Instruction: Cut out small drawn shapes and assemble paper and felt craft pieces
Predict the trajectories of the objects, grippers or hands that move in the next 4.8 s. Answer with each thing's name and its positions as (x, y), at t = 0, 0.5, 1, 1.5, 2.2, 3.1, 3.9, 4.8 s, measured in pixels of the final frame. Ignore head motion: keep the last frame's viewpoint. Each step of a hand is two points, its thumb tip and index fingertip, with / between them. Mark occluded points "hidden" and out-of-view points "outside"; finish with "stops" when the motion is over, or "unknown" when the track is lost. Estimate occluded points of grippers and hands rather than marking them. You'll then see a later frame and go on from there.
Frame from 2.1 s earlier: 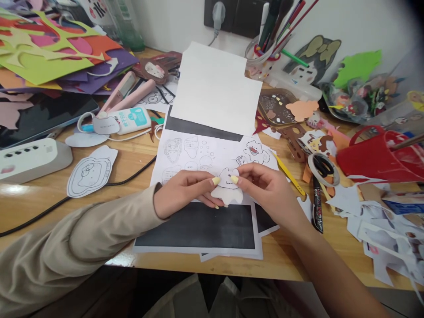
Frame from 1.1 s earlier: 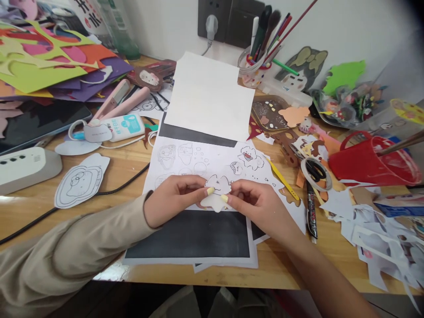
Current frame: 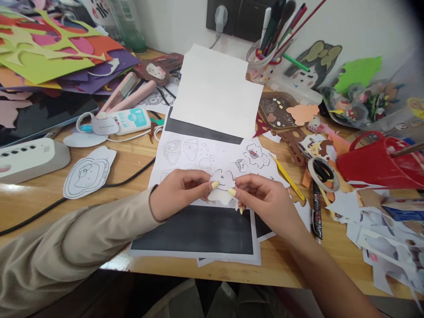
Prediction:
right hand: (234, 190)/(232, 186) (237, 186)/(235, 186) (237, 187)/(234, 188) (237, 187)/(235, 188) (237, 187)/(236, 189) (238, 186)/(235, 186) (239, 183)/(236, 183) (240, 183)/(237, 183)

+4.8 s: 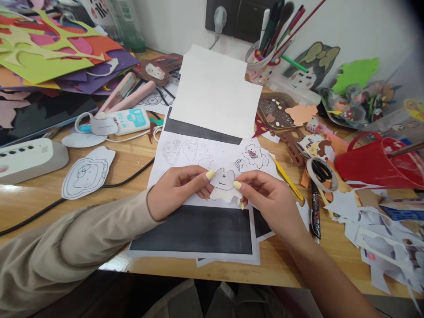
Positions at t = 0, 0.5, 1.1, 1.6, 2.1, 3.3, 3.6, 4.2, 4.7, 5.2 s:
white paper cutout with drawn face: (223, 179) (220, 180) (226, 178) (252, 158) (221, 185) (223, 186) (222, 190) (219, 204) (219, 206) (220, 195)
wavy-edged cream felt piece: (226, 195) (224, 195) (227, 195) (249, 177) (223, 205) hidden hidden hidden hidden hidden
left hand: (215, 177)/(215, 187) (218, 185)/(212, 196) (208, 170)/(215, 189) (205, 168)/(211, 189) (219, 197)/(226, 194) (220, 192)/(224, 199) (222, 200)/(225, 201) (222, 216)/(218, 217) (220, 221)/(218, 223) (216, 204)/(215, 215)
right hand: (239, 184)/(237, 183) (248, 175)/(239, 180) (239, 184)/(237, 188) (261, 169)/(264, 177) (234, 192)/(233, 194) (236, 191)/(234, 180) (225, 203)/(224, 191) (224, 218)/(219, 206) (228, 219)/(223, 209) (232, 203)/(227, 205)

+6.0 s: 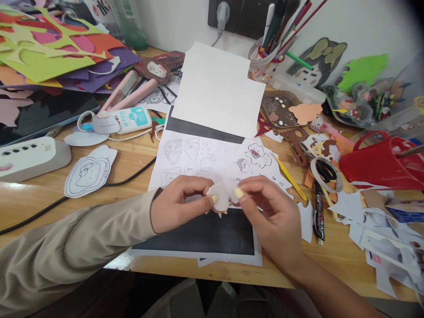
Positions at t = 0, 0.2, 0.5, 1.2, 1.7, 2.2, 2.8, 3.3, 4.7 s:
white paper cutout with drawn face: (233, 192) (282, 157) hidden hidden hidden hidden hidden hidden hidden
rounded cream felt piece: (218, 198) (211, 184) (209, 165) (208, 165) (214, 180) (211, 177) stops
white paper cutout with drawn ruffle: (244, 187) (244, 187) (244, 187) (244, 194) (242, 184) (239, 181) (243, 174) (243, 161) (155, 145)
small paper cutout with drawn stripes: (243, 164) (243, 164) (243, 164) (243, 164) (243, 164) (243, 164) (243, 164) (238, 158) (145, 131)
left hand: (220, 198)/(218, 211) (212, 186)/(206, 198) (208, 172)/(197, 168) (207, 168)/(203, 154) (211, 185)/(215, 169) (227, 242)/(241, 208) (227, 237)/(242, 207) (227, 237)/(242, 208) (160, 144)/(156, 149)
right hand: (245, 192)/(243, 191) (292, 165)/(291, 162) (300, 171)/(298, 165) (252, 189)/(253, 186) (252, 178)/(251, 179) (251, 179)/(245, 172) (251, 172)/(249, 164) (245, 162)/(241, 151) (228, 192)/(228, 180)

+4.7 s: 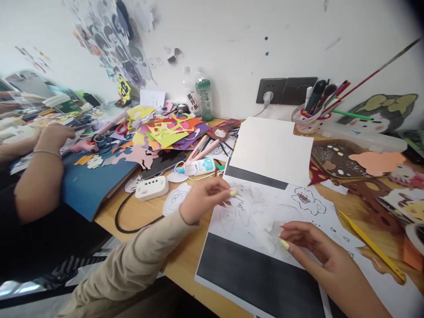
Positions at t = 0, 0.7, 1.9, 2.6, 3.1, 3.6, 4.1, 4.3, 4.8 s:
rounded cream felt piece: (267, 224) (267, 224) (267, 224) (267, 220) (276, 218) (283, 233) (285, 225) (282, 225) (287, 229)
white paper cutout with drawn ruffle: (238, 196) (177, 182) hidden (185, 191) stops
small paper cutout with drawn stripes: (240, 191) (180, 178) hidden (188, 188) stops
small cream felt piece: (284, 240) (285, 237) hidden (300, 232) (297, 230) hidden hidden hidden hidden
left hand: (235, 193)/(230, 195) (174, 178)/(172, 179) unknown
right hand: (287, 242)/(284, 230) (291, 240)/(289, 229) (300, 245)/(301, 239) (313, 235)/(306, 226) (309, 235)/(303, 228) (298, 241)/(296, 248) (298, 242)/(293, 238) (299, 243)/(293, 236) (305, 239)/(298, 241)

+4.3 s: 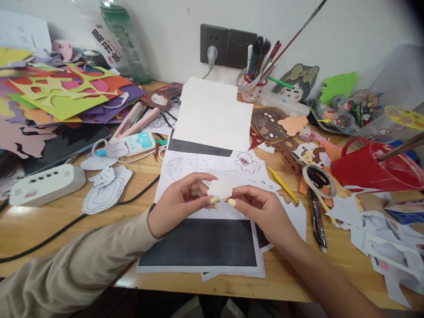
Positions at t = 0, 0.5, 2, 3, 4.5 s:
rounded cream felt piece: (220, 189) (223, 192) (220, 192) (223, 207) (225, 196)
left hand: (215, 199)/(216, 180) (217, 201)/(218, 183) (213, 204)/(209, 190) (220, 208)/(218, 208) (214, 195)/(213, 207)
right hand: (233, 201)/(230, 196) (237, 196)/(233, 200) (241, 190)/(232, 202) (231, 205)/(224, 198) (239, 197)/(237, 199)

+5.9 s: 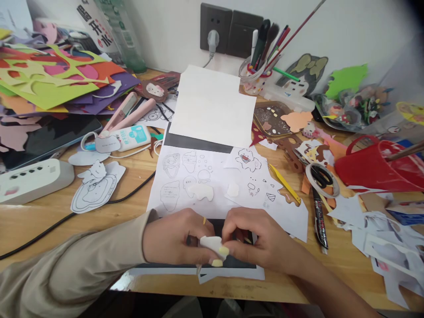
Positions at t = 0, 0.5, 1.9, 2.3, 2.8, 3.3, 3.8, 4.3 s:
rounded cream felt piece: (213, 246) (226, 225) (222, 213) (222, 212) (223, 202) (200, 212) (203, 193) hidden
wavy-edged cream felt piece: (200, 191) (202, 188) (220, 226) (223, 228) (224, 217) (224, 210) stops
small cream felt piece: (233, 190) (233, 190) (233, 190) (233, 190) (233, 191) (233, 192) (233, 192) (232, 200)
left hand: (219, 261)/(212, 264) (206, 195)/(202, 191) (217, 203)/(216, 214) (217, 215)/(213, 213) (216, 213)/(216, 204) (207, 192)/(212, 209) (210, 198)/(207, 185) (208, 198)/(213, 191)
right hand: (225, 248)/(227, 249) (237, 227)/(238, 234) (227, 220)/(226, 219) (230, 211)/(221, 210) (237, 209)/(230, 200) (239, 195)/(239, 183) (239, 197)/(237, 189) (231, 205)/(229, 214)

